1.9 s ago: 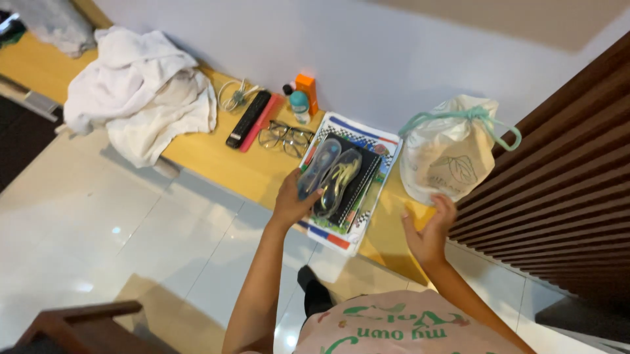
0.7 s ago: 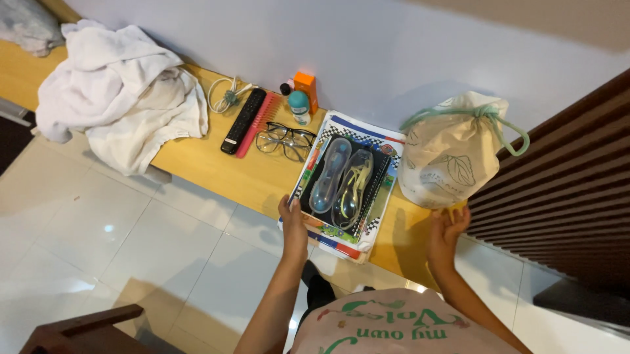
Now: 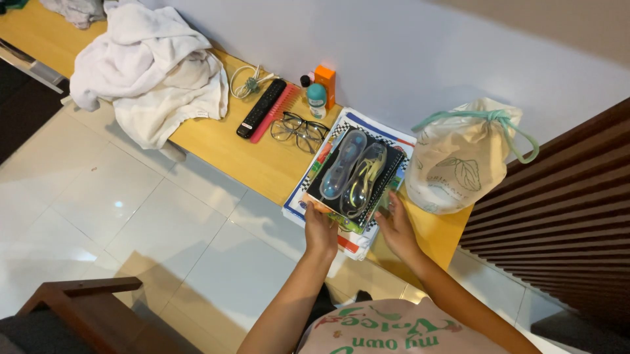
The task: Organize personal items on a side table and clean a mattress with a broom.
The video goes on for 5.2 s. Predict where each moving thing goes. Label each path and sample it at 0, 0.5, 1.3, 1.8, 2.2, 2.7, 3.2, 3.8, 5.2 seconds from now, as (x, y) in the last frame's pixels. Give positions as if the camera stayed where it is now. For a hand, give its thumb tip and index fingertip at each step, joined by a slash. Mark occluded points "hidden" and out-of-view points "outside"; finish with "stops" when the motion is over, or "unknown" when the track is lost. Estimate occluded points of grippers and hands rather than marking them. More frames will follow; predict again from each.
black spiral notebook: (354, 177) (364, 165) (375, 181) (375, 181) (375, 181) hidden hidden hidden hidden
clear case with blue goggles: (344, 164) (353, 154) (364, 170) (364, 170) (364, 170) hidden hidden hidden hidden
clear case with yellow goggles: (363, 180) (375, 169) (386, 181) (386, 181) (386, 181) hidden hidden hidden hidden
left hand: (309, 205)/(321, 197) (315, 192)/(327, 187) (297, 220)/(309, 210) (315, 226)/(300, 226) (286, 293)/(270, 278) outside outside outside outside
right hand: (376, 214)/(390, 192) (380, 198)/(395, 181) (387, 235)/(399, 209) (420, 239)/(430, 215) (368, 251)/(366, 238) (226, 305)/(218, 294) outside outside outside

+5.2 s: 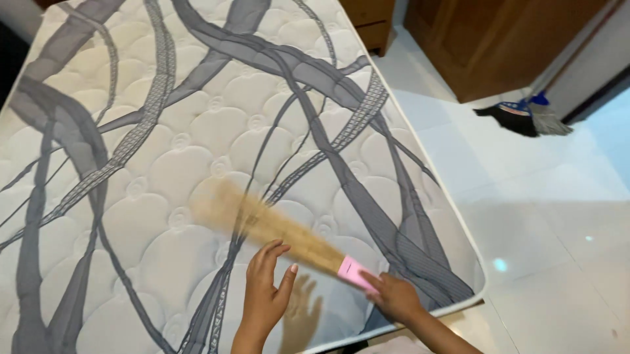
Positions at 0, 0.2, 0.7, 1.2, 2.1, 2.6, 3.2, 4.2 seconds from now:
straw hand broom with pink handle: (290, 239) (357, 223) (273, 216) (347, 140) (170, 152) outside (19, 259) outside
left hand: (294, 267)/(287, 248) (297, 261)/(291, 241) (284, 266)/(279, 246) outside outside outside outside outside
right hand: (370, 292)/(368, 267) (420, 299)/(421, 271) (341, 283)/(340, 260) (326, 191)/(334, 173) (175, 225)/(193, 199) (122, 333)/(94, 317) (99, 293)/(81, 270) outside

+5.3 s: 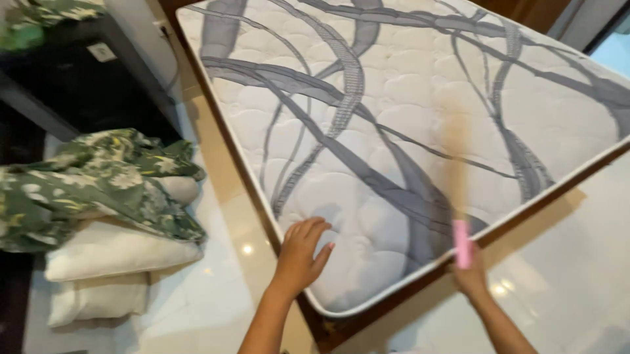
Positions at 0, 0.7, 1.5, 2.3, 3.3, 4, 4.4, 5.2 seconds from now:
straw hand broom with pink handle: (458, 182) (451, 175) (401, 124) (384, 112) (487, 126) (401, 75) (375, 105) (526, 108)
left hand: (330, 245)/(328, 227) (255, 214)/(255, 198) (250, 166)/(249, 153) (275, 125)/(275, 113) (219, 114)/(217, 102) (242, 96)/(240, 85) (258, 91)/(258, 79) (302, 101)/(303, 92)
right hand: (446, 268)/(463, 242) (423, 252)/(453, 232) (410, 200)/(419, 174) (383, 176)/(390, 149) (435, 155)/(465, 150) (389, 139)/(403, 119) (361, 153)/(378, 141) (478, 143)/(506, 136)

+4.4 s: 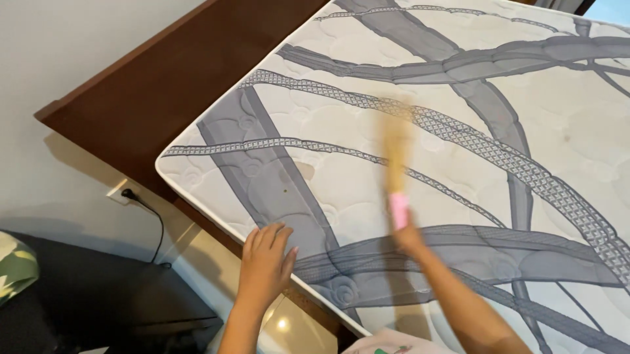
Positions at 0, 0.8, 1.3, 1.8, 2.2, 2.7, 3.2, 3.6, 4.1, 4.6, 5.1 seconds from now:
straw hand broom with pink handle: (396, 162) (579, 150) (340, 161) (358, 189) (329, 199) (317, 190) (541, 195) (316, 219) (504, 322) (408, 257) (421, 216)
left hand: (295, 250)/(290, 230) (357, 235)/(351, 218) (368, 224)/(362, 207) (373, 224)/(372, 204) (355, 228)/(353, 210) (328, 243)/(324, 224) (334, 237)/(330, 220) (335, 220)/(341, 204) (370, 227)/(382, 216) (367, 230)/(381, 220) (378, 193)/(390, 183)
right hand: (396, 229)/(410, 207) (528, 193)/(555, 180) (380, 220)/(377, 193) (439, 257)/(428, 226) (385, 269)/(380, 244) (382, 260)/(370, 232) (474, 256)/(502, 248) (361, 288)/(367, 266) outside (378, 340)/(400, 337) (383, 283)/(403, 276)

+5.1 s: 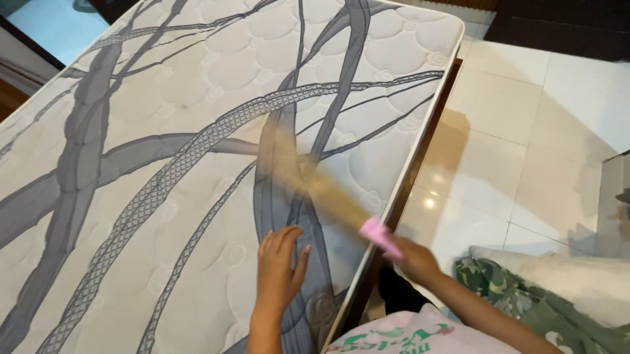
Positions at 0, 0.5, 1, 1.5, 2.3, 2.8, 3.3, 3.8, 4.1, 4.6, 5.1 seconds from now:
straw hand broom with pink handle: (330, 199) (397, 154) (303, 204) (433, 112) (300, 149) (359, 104) (437, 108) (320, 213) (380, 169) (434, 58) (352, 116)
left hand: (306, 248)/(299, 231) (296, 241)/(288, 224) (302, 222)/(293, 207) (291, 226)/(283, 209) (284, 247)/(275, 232) (281, 235)/(272, 220) (293, 239)/(285, 223) (302, 231)/(295, 215) (283, 247)/(275, 233) (251, 235)/(243, 221) (275, 195)/(271, 179)
right hand: (387, 258)/(385, 237) (437, 214)/(447, 205) (369, 241)/(367, 215) (436, 171)/(447, 174) (351, 181)/(360, 168) (391, 163)/(401, 158) (459, 167)/(474, 170) (395, 246)/(402, 228) (433, 221)/(447, 215) (400, 130)/(403, 137) (361, 205)/(366, 201)

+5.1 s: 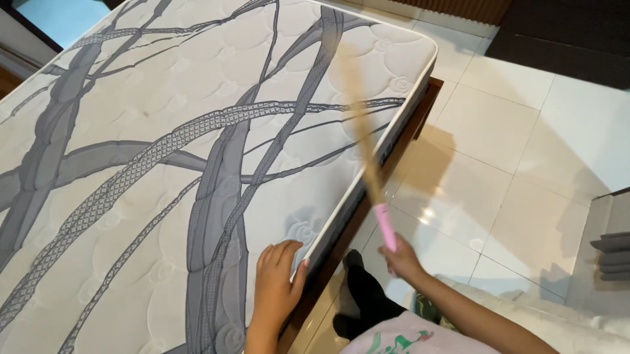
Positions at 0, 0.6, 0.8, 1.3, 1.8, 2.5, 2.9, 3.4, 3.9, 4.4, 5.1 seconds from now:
straw hand broom with pink handle: (366, 152) (443, 158) (357, 178) (345, 160) (336, 145) (365, 65) (202, 201) (289, 32) (368, 57) (237, 133) (153, 104)
left hand: (304, 261)/(299, 244) (285, 267)/(279, 250) (286, 255)/(278, 238) (283, 234)/(274, 219) (301, 186)/(292, 171) (241, 184)/(231, 170) (225, 169)/(215, 157) (180, 179)/(171, 168) (186, 131)/(177, 119) (209, 133)/(199, 124) (180, 266)/(160, 267)
right hand: (382, 247)/(385, 241) (444, 222)/(456, 241) (399, 242)/(409, 236) (398, 210)/(405, 199) (387, 198)/(391, 189) (370, 129)/(379, 142) (278, 186)/(276, 174) (300, 76)/(310, 90) (379, 97)/(393, 112) (304, 136)/(309, 129) (242, 145)/(249, 142)

